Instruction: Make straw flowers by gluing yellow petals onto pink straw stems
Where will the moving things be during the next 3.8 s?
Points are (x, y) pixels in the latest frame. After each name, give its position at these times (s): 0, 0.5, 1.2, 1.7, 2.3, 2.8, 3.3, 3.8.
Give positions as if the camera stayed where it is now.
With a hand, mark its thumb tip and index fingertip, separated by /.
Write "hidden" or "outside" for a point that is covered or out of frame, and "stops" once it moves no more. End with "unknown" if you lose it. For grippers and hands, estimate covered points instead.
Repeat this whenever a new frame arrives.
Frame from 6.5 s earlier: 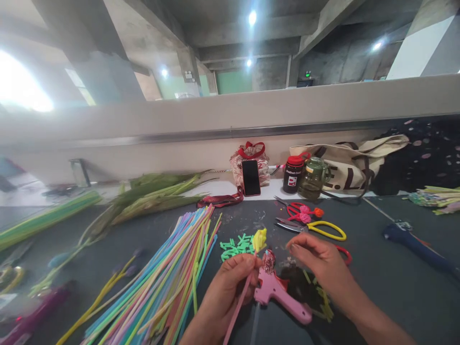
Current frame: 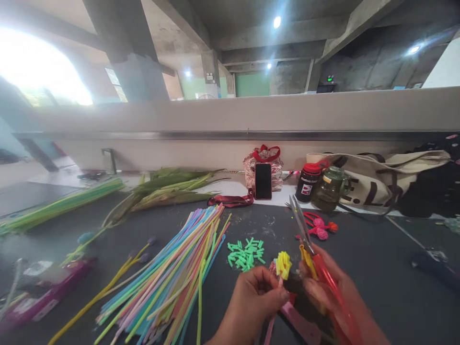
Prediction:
yellow-handled scissors: (306, 254) (299, 257) (298, 258) (305, 260) (304, 260) (329, 253) (326, 248) (329, 248)
large red-handled scissors: (321, 268) (317, 271) (314, 272) (321, 273) (322, 274) (331, 270) (327, 267) (334, 269)
left hand: (293, 293)/(277, 295) (284, 293)/(276, 299) (281, 286)/(272, 293) (280, 303)/(273, 304) (280, 302)/(274, 304) (289, 295)/(278, 303) (287, 289)/(285, 309) (286, 287)/(286, 303)
right hand: (302, 276)/(301, 248) (293, 280)/(296, 248) (297, 279)/(293, 251) (304, 280)/(302, 251) (301, 282)/(302, 252) (323, 267)/(321, 241) (336, 265)/(319, 241) (338, 262)/(322, 239)

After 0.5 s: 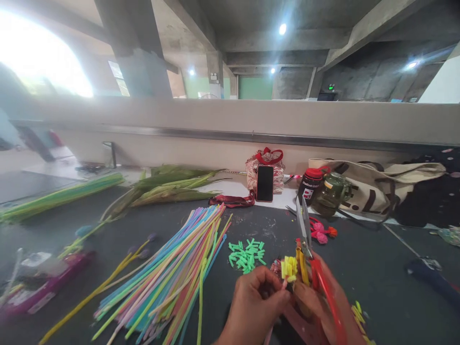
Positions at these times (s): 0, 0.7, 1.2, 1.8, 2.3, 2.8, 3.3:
yellow-handled scissors: (302, 259) (300, 260) (307, 262) (307, 262) (329, 256) (325, 252) (328, 251)
large red-handled scissors: (319, 273) (316, 274) (322, 275) (323, 276) (330, 274) (325, 270) (332, 273)
left hand: (286, 293)/(279, 299) (283, 287)/(274, 293) (282, 303)/(275, 304) (282, 302)/(276, 305) (293, 295)/(281, 303) (290, 289)/(287, 309) (290, 288)/(289, 303)
right hand: (296, 281)/(298, 250) (300, 280)/(295, 253) (307, 281)/(304, 254) (303, 283)/(303, 255) (323, 270)/(321, 245) (334, 269)/(318, 245) (336, 266)/(321, 243)

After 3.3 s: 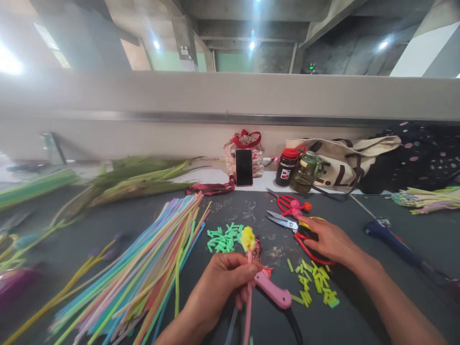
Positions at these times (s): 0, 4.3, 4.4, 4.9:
pink straw stem with yellow flower head: (249, 278) (222, 268) (219, 273) (229, 277)
pink hot glue gun: (268, 285) hidden (275, 260) (257, 274)
left hand: (260, 265)/(260, 278) (228, 237)/(222, 250) (227, 236)/(219, 248) (241, 247)/(230, 259)

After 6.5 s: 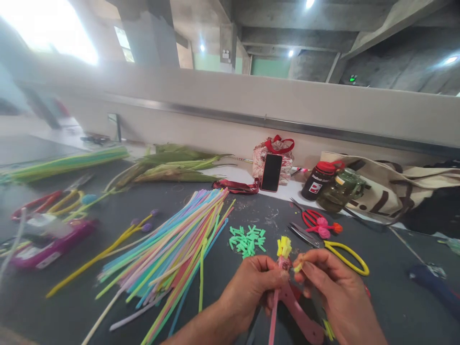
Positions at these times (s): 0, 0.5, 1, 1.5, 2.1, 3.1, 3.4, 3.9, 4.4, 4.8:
short yellow straw petal: (298, 268) (291, 265) (289, 264) (287, 265) (290, 266) (285, 262) (285, 262) (287, 262) (286, 261) hidden
left hand: (289, 275)/(279, 284) (291, 277)/(281, 282) (294, 281)/(282, 285) (295, 285)/(284, 288) (294, 280)/(282, 286) (292, 269)/(286, 278) (288, 264)/(285, 281) (289, 269)/(285, 287) (290, 268)/(286, 288) (290, 269)/(290, 291)
right hand: (303, 266)/(302, 267) (298, 266)/(299, 267) (294, 264)/(294, 270) (294, 265)/(293, 266) (296, 266)/(297, 268) (291, 260)/(291, 264) (292, 261)/(291, 265) (294, 262)/(298, 266) (291, 266)/(290, 260) (289, 266)/(285, 265)

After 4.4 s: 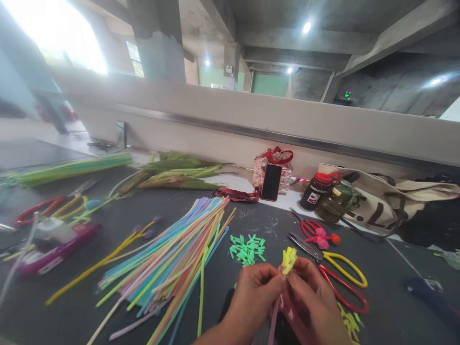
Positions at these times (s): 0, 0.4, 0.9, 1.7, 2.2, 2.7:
pink straw stem with yellow flower head: (280, 290) (281, 289) (278, 284) (280, 285) (279, 280) (278, 282)
left hand: (290, 276)/(286, 297) (290, 278)/(290, 300) (281, 268)/(286, 288) (282, 273)/(287, 285) (283, 269)/(286, 277) (284, 274)/(281, 285)
right hand: (291, 274)/(290, 269) (289, 274)/(285, 273) (295, 279)/(283, 274) (299, 273)/(294, 277) (275, 297)/(272, 315) (274, 295)/(270, 311)

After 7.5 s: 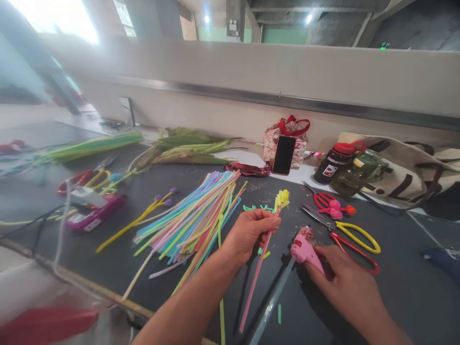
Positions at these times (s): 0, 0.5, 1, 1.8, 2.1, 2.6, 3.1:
pink straw stem with yellow flower head: (262, 256) (264, 254) (269, 243) (287, 254) stops
pink hot glue gun: (306, 253) (311, 265) stops
short yellow straw petal: (267, 255) (267, 255) (280, 251) (307, 244) (301, 240) (304, 230) (302, 229)
left hand: (281, 221)/(274, 226) (283, 222)/(276, 228) (284, 222)/(276, 230) (301, 241)/(292, 248) (302, 244)/(296, 251) (302, 244)/(293, 247) (305, 244)/(297, 249)
right hand: (310, 263)/(313, 254) (298, 258)/(295, 255) (274, 253)/(266, 252) (312, 247)/(306, 249) (307, 246)/(302, 246) (312, 234)/(310, 237) (312, 235)/(309, 235)

